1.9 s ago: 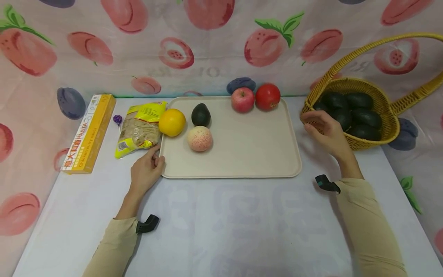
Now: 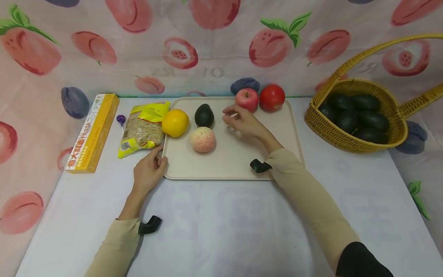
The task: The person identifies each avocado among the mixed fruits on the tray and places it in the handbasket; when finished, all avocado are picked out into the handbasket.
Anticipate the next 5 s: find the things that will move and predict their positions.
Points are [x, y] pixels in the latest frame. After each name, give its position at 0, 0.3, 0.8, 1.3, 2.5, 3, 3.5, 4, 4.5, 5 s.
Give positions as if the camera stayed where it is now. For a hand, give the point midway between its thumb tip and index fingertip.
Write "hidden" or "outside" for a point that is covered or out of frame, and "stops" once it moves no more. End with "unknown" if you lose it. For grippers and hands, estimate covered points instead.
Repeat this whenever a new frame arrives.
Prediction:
dark green avocado: [204, 116] [204, 116] [204, 115] [206, 116] [233, 109] [249, 110] [262, 111] [276, 107] [298, 102] [313, 102]
right hand: [225, 115] [216, 113] [207, 113] [208, 113] [237, 106] [254, 108] [267, 109] [282, 106] [306, 101] [320, 101]

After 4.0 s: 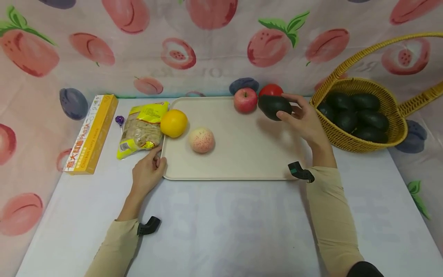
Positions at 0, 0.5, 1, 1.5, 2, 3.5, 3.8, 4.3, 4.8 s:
dark green avocado: [275, 107] [297, 101] [312, 101] [337, 100] [359, 101] [345, 98] stops
right hand: [280, 106] [304, 101] [319, 101] [346, 101] [367, 103] [344, 93] stops

